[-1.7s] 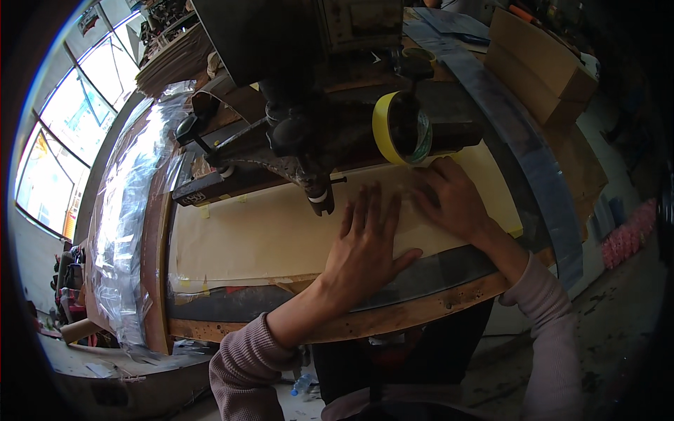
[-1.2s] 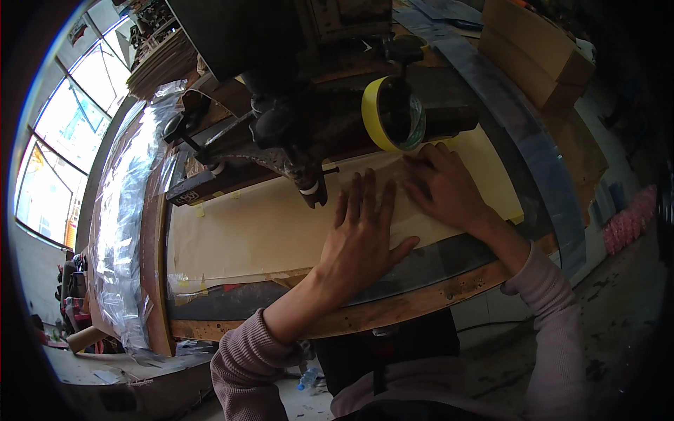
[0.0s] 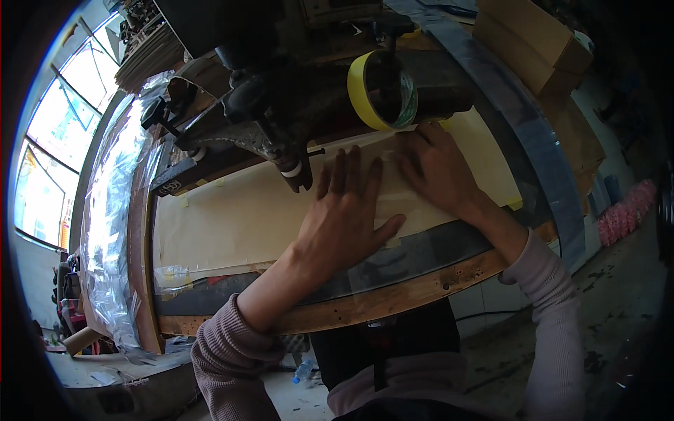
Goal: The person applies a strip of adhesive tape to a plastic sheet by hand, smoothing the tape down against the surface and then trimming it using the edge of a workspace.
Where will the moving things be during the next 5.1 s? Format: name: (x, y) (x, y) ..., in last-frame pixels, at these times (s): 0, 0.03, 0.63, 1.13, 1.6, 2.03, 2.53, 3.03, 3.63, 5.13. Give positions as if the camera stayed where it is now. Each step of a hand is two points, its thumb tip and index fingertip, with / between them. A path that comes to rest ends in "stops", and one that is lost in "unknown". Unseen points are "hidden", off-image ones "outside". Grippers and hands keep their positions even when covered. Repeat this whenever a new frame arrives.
clear plastic sheet: (393, 192) (392, 192) (401, 194) (398, 191) (396, 189) (397, 197) (402, 202) (402, 200) (404, 208) (412, 265)
right hand: (403, 159)/(402, 138) (405, 158)/(403, 138) (411, 156)/(400, 132) (412, 157)/(395, 130) (406, 159)/(403, 144) (411, 163)/(403, 150) (406, 172)/(389, 135) (400, 169)/(385, 131) (401, 176)/(380, 139) (466, 259)/(453, 260)

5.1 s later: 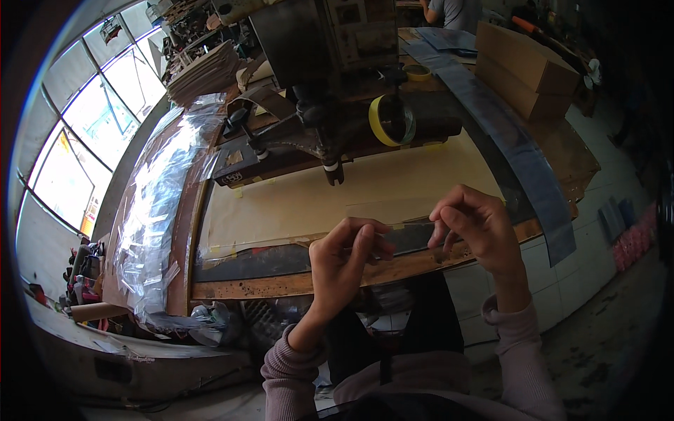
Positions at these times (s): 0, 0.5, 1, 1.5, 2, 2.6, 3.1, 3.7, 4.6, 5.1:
clear plastic sheet: (409, 234) (405, 247) (401, 279) (227, 333) (142, 201) (156, 202) stops
clear plastic sheet: hidden hidden hidden hidden hidden (511, 141) (506, 131) (510, 104) (430, 215) (423, 207)
left hand: (364, 225)/(379, 226) (368, 272)/(385, 239) (355, 380)/(358, 375) (198, 417)/(192, 410) (150, 220)/(135, 212) (267, 245)/(250, 228) (267, 251)/(250, 238) (265, 253)/(250, 242) (420, 334)/(395, 300) (411, 313)/(398, 277)
right hand: (439, 214)/(432, 219) (443, 207)/(427, 223) (494, 145)/(470, 152) (217, 202)/(224, 209) (163, 235)/(165, 220) (544, 262)/(548, 250) (489, 154)/(500, 141) (527, 105)/(522, 111) (413, 314)/(404, 303) (407, 321)/(417, 306)

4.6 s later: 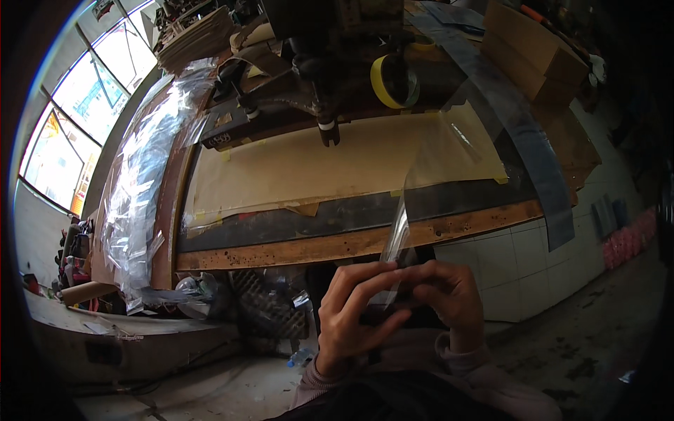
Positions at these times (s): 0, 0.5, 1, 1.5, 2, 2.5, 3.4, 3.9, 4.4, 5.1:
clear plastic sheet: (437, 179) (430, 168) (422, 163) (423, 168) (444, 179) (424, 170) (416, 143) (333, 192) (353, 169) (329, 181)
left hand: (417, 313)/(391, 274) (408, 288)/(394, 248) (403, 299)/(394, 263) (407, 274)/(400, 267) (308, 266)/(315, 268) (227, 270)/(223, 268) (114, 353)/(111, 341) (150, 344)/(154, 338) (162, 314)/(168, 309) (163, 354)/(166, 346)
right hand: (409, 289)/(399, 277) (404, 298)/(414, 282) (396, 298)/(413, 284) (410, 287)/(421, 280) (541, 209)/(534, 216) (623, 175)/(621, 172) unknown

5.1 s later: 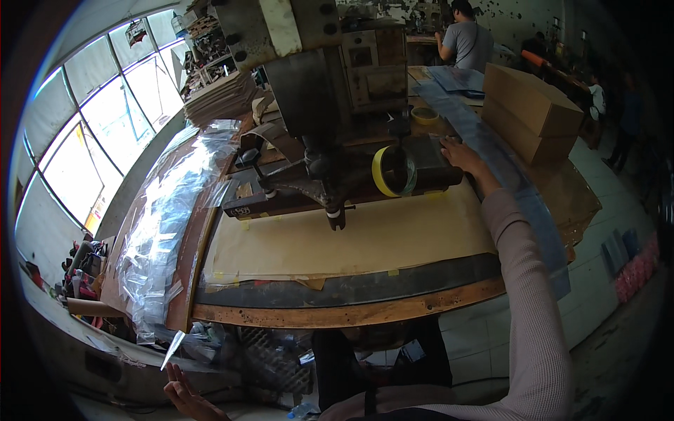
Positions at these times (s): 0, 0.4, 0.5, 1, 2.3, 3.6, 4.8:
clear plastic sheet: (337, 258) (351, 266) (354, 270) (343, 320) (387, 296) (375, 263) (374, 264)
left hand: (169, 384)/(172, 378) (166, 373)/(169, 366) (170, 371)/(172, 361) (153, 419)/(141, 402) (373, 340)/(357, 311) (354, 300)/(357, 276) (357, 300)/(356, 279)
right hand: (442, 155)/(440, 142) (455, 162)/(452, 162) (465, 175)/(459, 172) (469, 336)/(483, 311) (421, 306)/(418, 294) (357, 276)/(382, 240) unknown

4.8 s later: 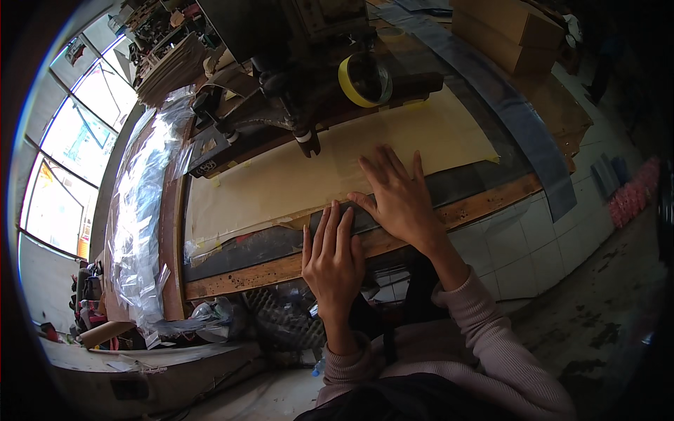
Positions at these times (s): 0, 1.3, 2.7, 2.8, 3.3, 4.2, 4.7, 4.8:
left hand: (352, 233)/(347, 210) (404, 320)/(408, 315) (417, 375)/(443, 340) (417, 375)/(443, 340) (400, 319)/(419, 308) (385, 299)/(385, 286) stops

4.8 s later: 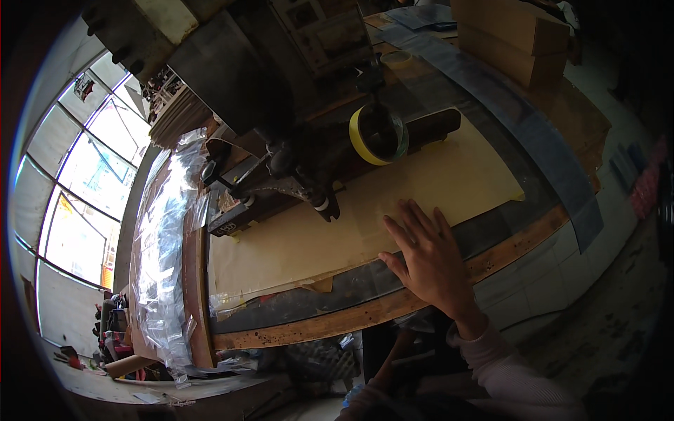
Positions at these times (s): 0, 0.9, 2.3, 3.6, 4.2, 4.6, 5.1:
left hand: (414, 334)/(415, 322) (414, 335)/(415, 325) (414, 333)/(415, 325) (415, 330)/(415, 324) (414, 324)/(413, 319) (395, 311)/(400, 300) (415, 346)/(425, 323)

